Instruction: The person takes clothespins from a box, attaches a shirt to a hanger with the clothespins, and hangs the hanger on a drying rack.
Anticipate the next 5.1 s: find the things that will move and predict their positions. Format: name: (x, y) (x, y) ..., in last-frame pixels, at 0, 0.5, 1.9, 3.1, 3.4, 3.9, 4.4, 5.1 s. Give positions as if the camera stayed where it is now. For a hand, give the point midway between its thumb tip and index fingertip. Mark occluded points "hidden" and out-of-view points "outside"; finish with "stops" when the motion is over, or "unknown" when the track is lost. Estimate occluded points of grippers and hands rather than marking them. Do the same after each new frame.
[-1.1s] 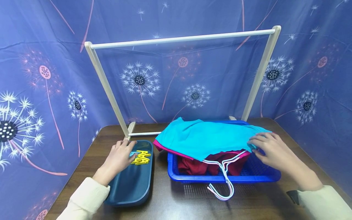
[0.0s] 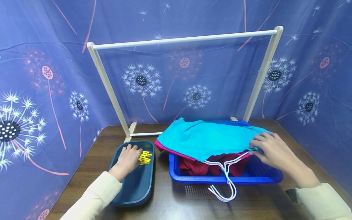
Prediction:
turquoise T-shirt: (210, 139) (210, 137) (209, 130) stops
light blue wire hanger: (226, 169) (226, 165) (227, 126) (222, 117) (221, 115) (221, 113) stops
yellow clothespin: (144, 154) (144, 154) (143, 153) (142, 151) (145, 145) (148, 131) (157, 125) (172, 124)
left hand: (143, 159) (143, 161) (142, 163) (143, 155) (142, 148) (147, 134) (156, 127) (172, 125)
right hand: (256, 152) (254, 149) (255, 131) (253, 126) (252, 124) stops

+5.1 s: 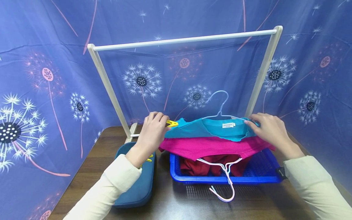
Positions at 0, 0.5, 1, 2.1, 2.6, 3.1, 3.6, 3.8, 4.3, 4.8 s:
yellow clothespin: (172, 124) (178, 124) stops
left hand: (172, 125) (178, 123) (180, 122) (182, 125) (181, 125) (183, 123) (181, 122) (180, 122) (172, 124) (157, 133)
right hand: (252, 122) (252, 122) (253, 123) (252, 120) (248, 117) (254, 119) (265, 124) (269, 125) stops

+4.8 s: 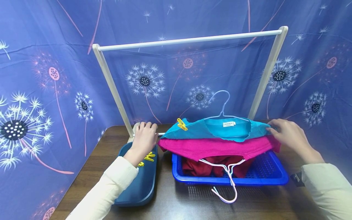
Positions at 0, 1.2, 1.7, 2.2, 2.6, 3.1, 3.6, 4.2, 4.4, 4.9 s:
yellow clothespin: (149, 158) (149, 158) (153, 159) hidden hidden hidden hidden hidden hidden (160, 125)
left hand: (159, 133) (154, 154) (156, 156) (156, 156) (156, 158) (155, 159) (154, 156) (153, 145) (155, 139) (161, 125)

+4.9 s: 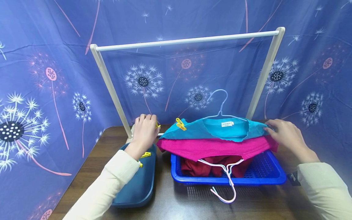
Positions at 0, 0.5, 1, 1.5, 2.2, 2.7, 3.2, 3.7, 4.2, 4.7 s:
turquoise T-shirt: (213, 130) (213, 130) (215, 129) (219, 130) (201, 130) (206, 130) (209, 129) (210, 129) stops
yellow clothespin: (158, 125) (167, 113) (186, 111) (207, 119) (233, 127) (248, 125) (255, 122) hidden hidden hidden
left hand: (160, 125) (170, 114) (190, 111) (211, 120) (238, 126) (252, 125) (257, 122) (263, 122) stops

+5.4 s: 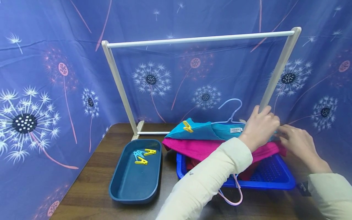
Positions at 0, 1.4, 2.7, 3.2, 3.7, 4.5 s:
yellow clothespin: (188, 127) (188, 127) (188, 127) (188, 127) (188, 127) (191, 121)
left hand: (278, 124) (265, 126) (223, 121) (191, 118) (183, 129) (179, 131)

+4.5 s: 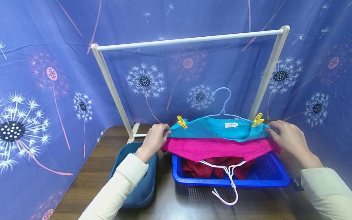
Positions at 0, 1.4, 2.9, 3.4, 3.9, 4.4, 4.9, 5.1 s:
turquoise T-shirt: (218, 130) (222, 106) (230, 96) (229, 100) stops
light blue wire hanger: (223, 109) (229, 72) (229, 45) (227, 53) (226, 56) stops
yellow clothespin: (182, 122) (184, 86) (186, 65) (185, 73) (187, 75) (190, 73) stops
yellow clothespin: (257, 120) (266, 90) (272, 61) (268, 68) (266, 72) stops
left hand: (173, 132) (174, 95) (175, 75) (174, 83) (172, 96) (164, 105) (154, 113) (152, 119)
right hand: (273, 129) (284, 101) (300, 69) (294, 77) (290, 81) (292, 84) (288, 95) (280, 107)

